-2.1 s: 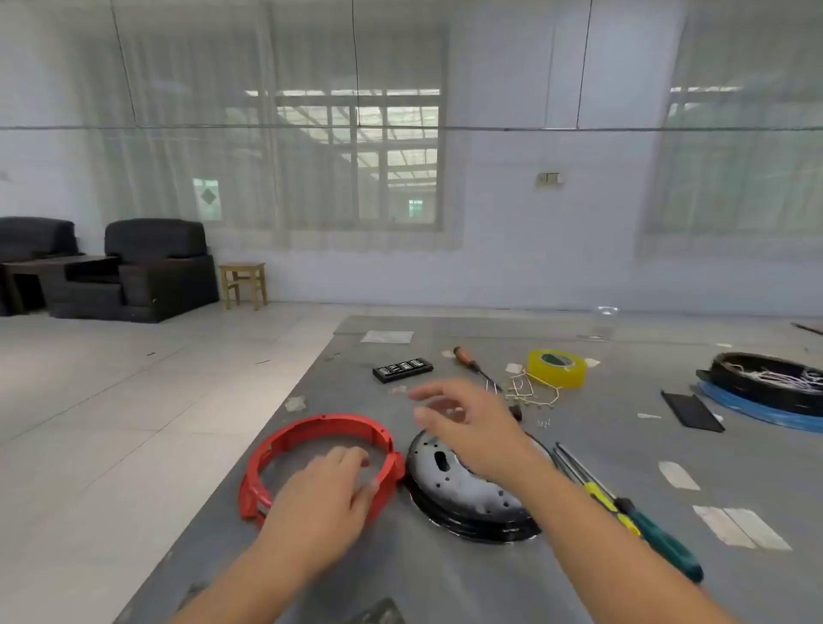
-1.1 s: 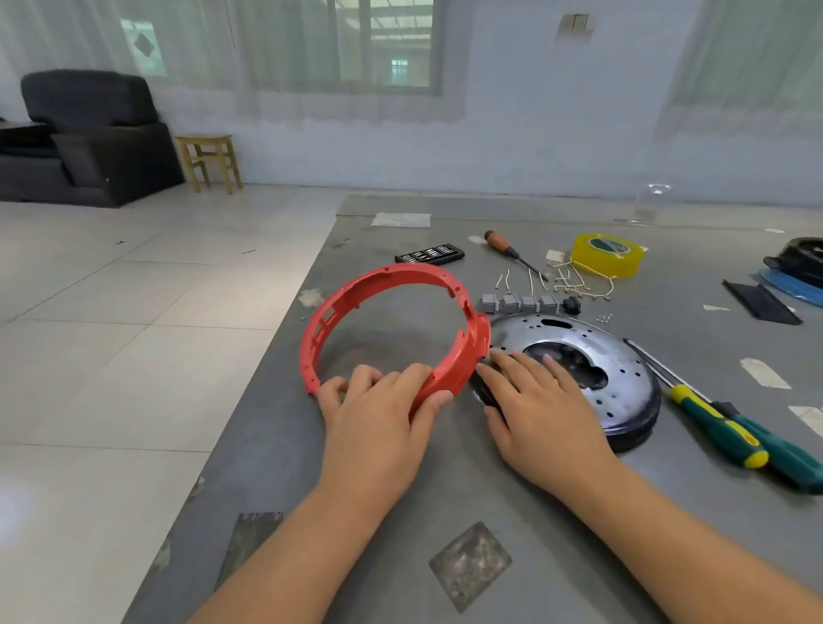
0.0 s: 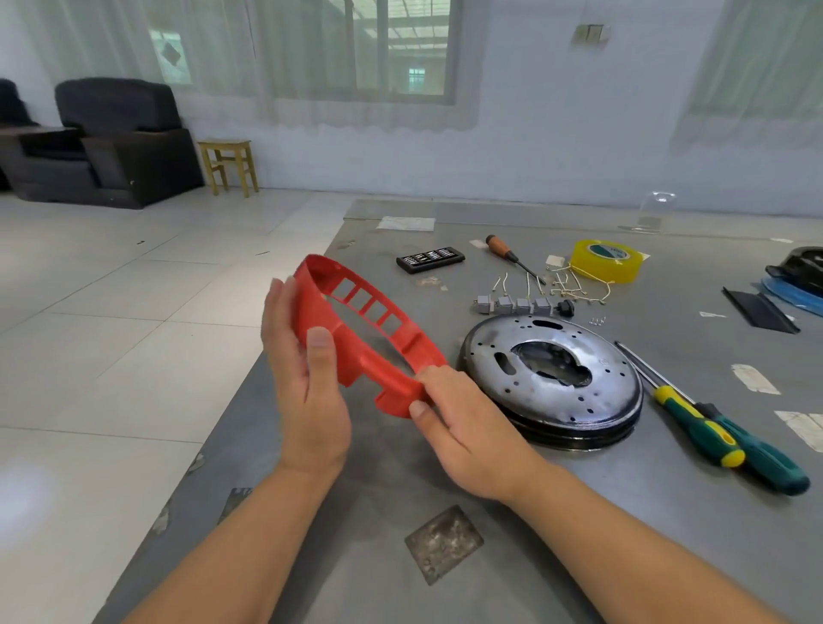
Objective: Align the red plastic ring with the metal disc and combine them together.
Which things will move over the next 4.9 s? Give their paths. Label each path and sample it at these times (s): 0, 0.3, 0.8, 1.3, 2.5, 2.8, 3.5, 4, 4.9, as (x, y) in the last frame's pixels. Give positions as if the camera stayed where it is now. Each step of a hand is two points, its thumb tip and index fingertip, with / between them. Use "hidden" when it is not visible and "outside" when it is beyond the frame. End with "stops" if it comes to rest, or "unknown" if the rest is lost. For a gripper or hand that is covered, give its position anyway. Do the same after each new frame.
red plastic ring: (366, 342) (374, 354) (372, 368) (370, 364) (380, 362) (435, 386) (496, 421) stops
metal disc with black rim: (552, 376) (552, 376) (552, 376) (552, 376) (556, 345) (530, 330) (488, 320) (497, 257) (489, 309)
left hand: (311, 326)/(291, 286) (312, 348)/(298, 319) (308, 367)/(307, 329) (288, 353)/(299, 323) (300, 361)/(313, 335) (378, 368)/(383, 344) (401, 341)/(416, 294) (419, 297)/(421, 306) (407, 316)/(429, 318)
right hand: (415, 403)/(415, 408) (397, 424)/(393, 419) (385, 424)/(376, 401) (410, 406)/(398, 395) (486, 382)/(519, 335) (473, 385)/(495, 324) (478, 382)/(518, 294) (547, 331)/(643, 276) (546, 365)/(556, 355)

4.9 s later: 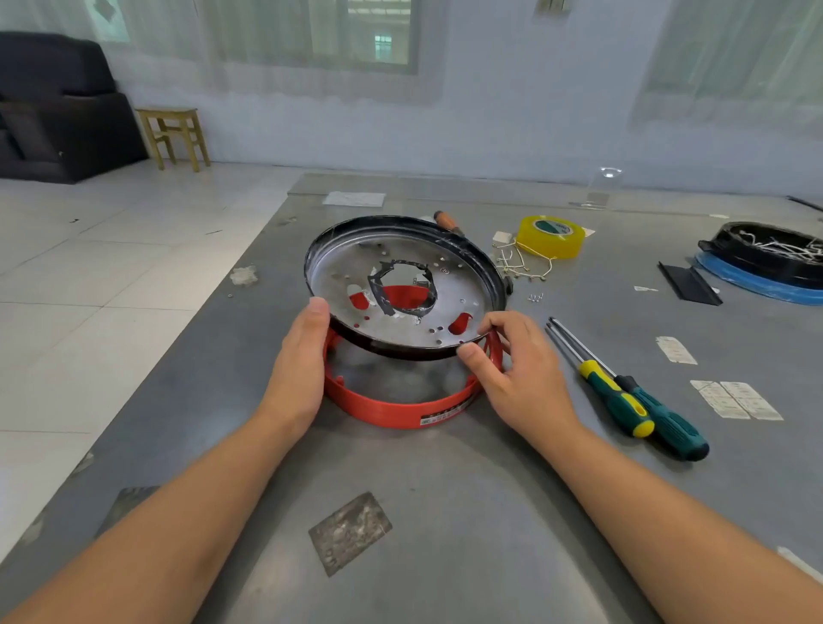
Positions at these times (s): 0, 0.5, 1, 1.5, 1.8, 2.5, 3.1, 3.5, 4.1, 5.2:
red plastic ring: (406, 396) (406, 396) (406, 396) (406, 396) (406, 396) (377, 421) (400, 430) (429, 429) stops
metal disc with black rim: (405, 287) (409, 293) (408, 289) (400, 333) (395, 337) (391, 339) (399, 347) (402, 348) (425, 341) (409, 340)
left hand: (316, 296)/(350, 297) (281, 285)/(326, 301) (287, 293)/(318, 296) (303, 341)/(337, 343) (302, 343)/(334, 321) (297, 309)/(307, 292) (286, 301)/(310, 327) (341, 359)/(338, 321) (390, 411)/(399, 404) (390, 407)/(401, 398)
right hand: (465, 344)/(478, 333) (461, 357)/(477, 339) (471, 360)/(484, 339) (482, 368)/(483, 351) (480, 372)/(473, 336) (511, 334)/(511, 325) (507, 289)/(489, 287) (520, 306)/(515, 291) (507, 345)/(526, 301) (509, 341)/(522, 296)

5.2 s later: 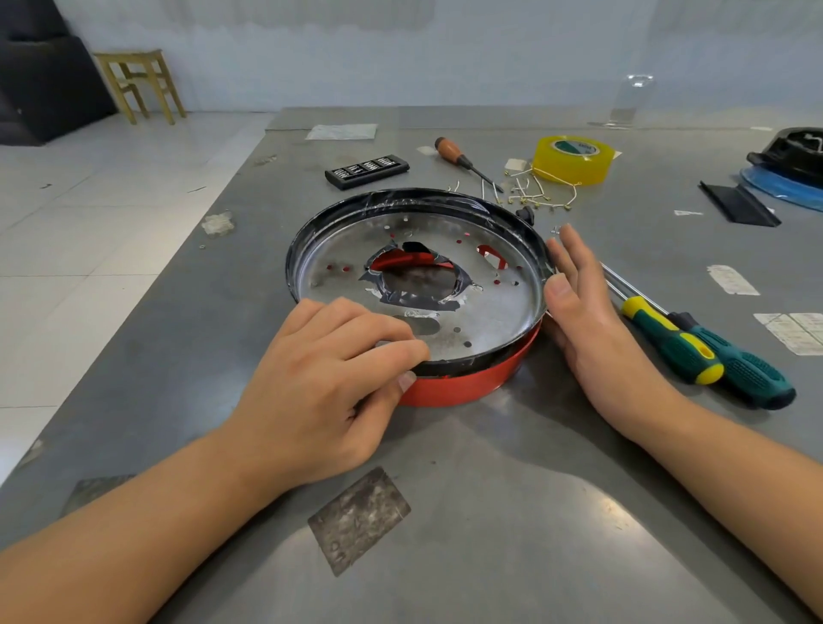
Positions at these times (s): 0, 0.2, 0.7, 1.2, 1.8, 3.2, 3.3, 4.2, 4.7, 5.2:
red plastic ring: (453, 387) (453, 387) (453, 387) (453, 387) (469, 389) (459, 402) (459, 401) (455, 427) (428, 426) (428, 426)
metal disc with black rim: (418, 279) (421, 285) (425, 289) (428, 287) (427, 290) (429, 282) (430, 284) (429, 312) (428, 311) (431, 301)
left hand: (398, 366)/(411, 354) (402, 372)/(413, 363) (420, 378)/(414, 359) (438, 390)/(423, 355) (455, 387)/(444, 335) (443, 401)/(422, 367) (445, 398)/(424, 364) (436, 419)/(449, 359) (423, 424)/(412, 381) (395, 373)/(389, 357)
right hand: (551, 273)/(559, 218) (552, 274)/(557, 220) (536, 279)/(547, 232) (521, 295)/(547, 234) (523, 322)/(540, 241) (537, 325)/(543, 238) (537, 318)/(547, 238) (540, 301)/(581, 244) (454, 402)/(466, 378) (468, 374)/(465, 349)

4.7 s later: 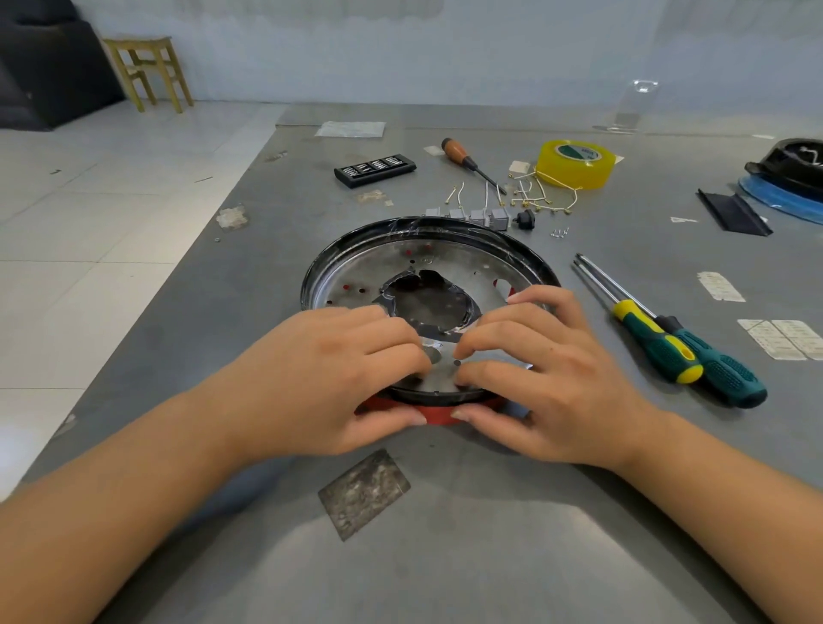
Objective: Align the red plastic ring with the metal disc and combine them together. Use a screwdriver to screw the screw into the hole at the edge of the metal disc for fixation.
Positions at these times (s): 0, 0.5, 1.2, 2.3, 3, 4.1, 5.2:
left hand: (424, 410)/(414, 372) (400, 364)/(395, 350) (395, 393)/(381, 376) (400, 388)/(387, 377) (405, 397)/(396, 373) (418, 395)/(390, 380) (416, 391)/(388, 381)
right hand: (452, 392)/(464, 370) (466, 367)/(464, 344) (448, 389)/(454, 373) (450, 389)/(452, 374) (447, 389)/(451, 374) (572, 232)/(570, 231) (591, 214)/(587, 216)

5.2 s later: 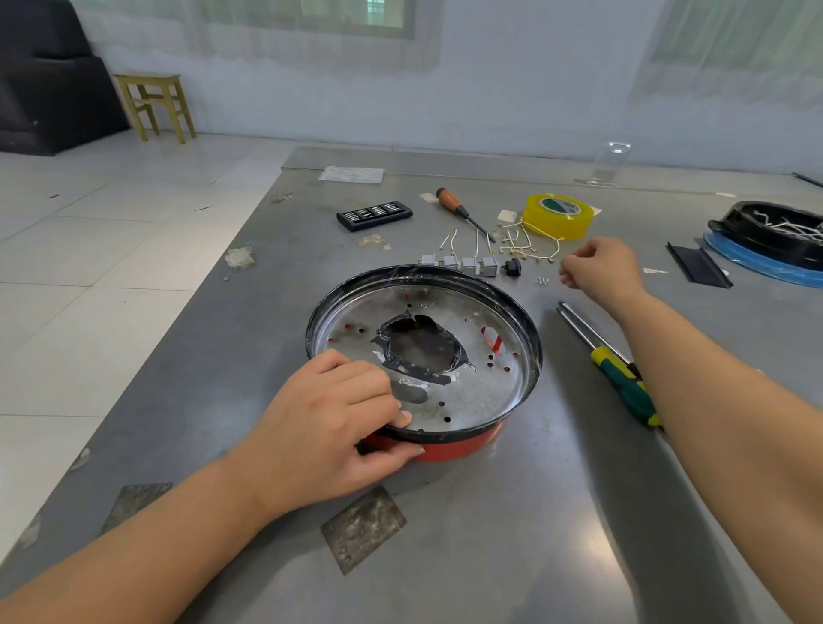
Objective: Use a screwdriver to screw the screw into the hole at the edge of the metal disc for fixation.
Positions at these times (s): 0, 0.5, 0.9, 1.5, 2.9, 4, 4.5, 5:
small screw: (562, 274) (446, 350) (418, 410) (413, 428) (410, 424) (413, 422) hidden hidden
left hand: (415, 431)/(388, 420) (416, 437)/(390, 420) (412, 434)/(390, 416) (413, 432)/(387, 415) (411, 432)/(379, 415) (413, 434)/(383, 416) (420, 439)/(412, 408) (436, 437)/(402, 431)
right hand: (571, 267)/(567, 267) (456, 344)/(447, 344) (425, 403)/(419, 399) (413, 420)/(411, 420) (413, 424)/(413, 416) (418, 424)/(411, 411) (519, 298)/(521, 304) (590, 362)/(620, 367)

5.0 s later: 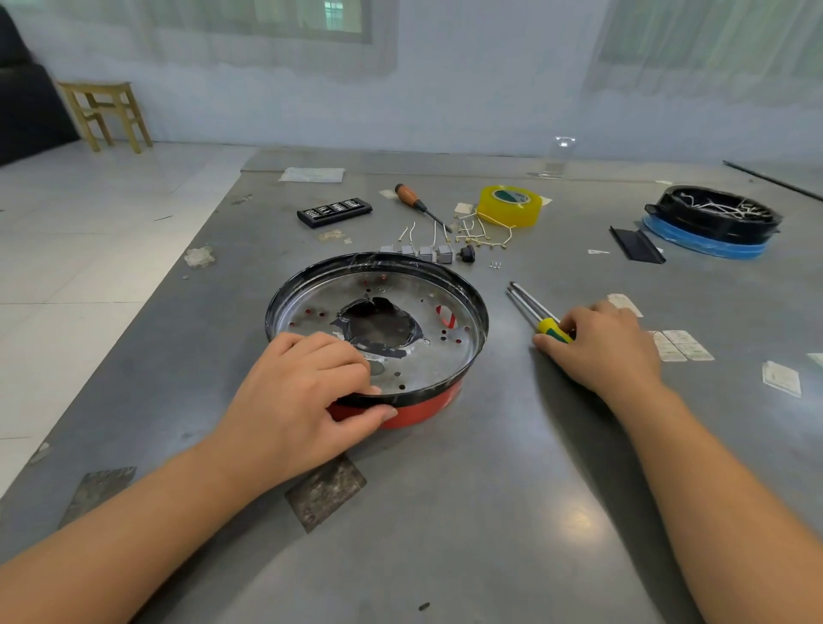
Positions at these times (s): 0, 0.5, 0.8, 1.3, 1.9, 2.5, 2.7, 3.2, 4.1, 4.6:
green and yellow screwdriver: (553, 331) (532, 302) (491, 293) (459, 324) (386, 260) (399, 273) (395, 279) (387, 275) (371, 263) (375, 265)
left hand: (389, 402)/(359, 401) (393, 402)/(359, 400) (371, 373)/(369, 395) (328, 341)/(336, 307) (345, 345)/(349, 330) (372, 407)/(359, 394) (373, 407)/(360, 395) (373, 407)/(359, 398) (379, 410)/(362, 395) (380, 409)/(372, 390)
right hand: (536, 332)/(564, 336) (529, 302)/(545, 321) (496, 302)/(496, 292) (480, 333)/(464, 313) (382, 240)/(431, 181) (394, 255)/(420, 182) (390, 259)/(416, 185) (385, 257)/(407, 171) (352, 264)/(375, 156) (367, 274)/(363, 157)

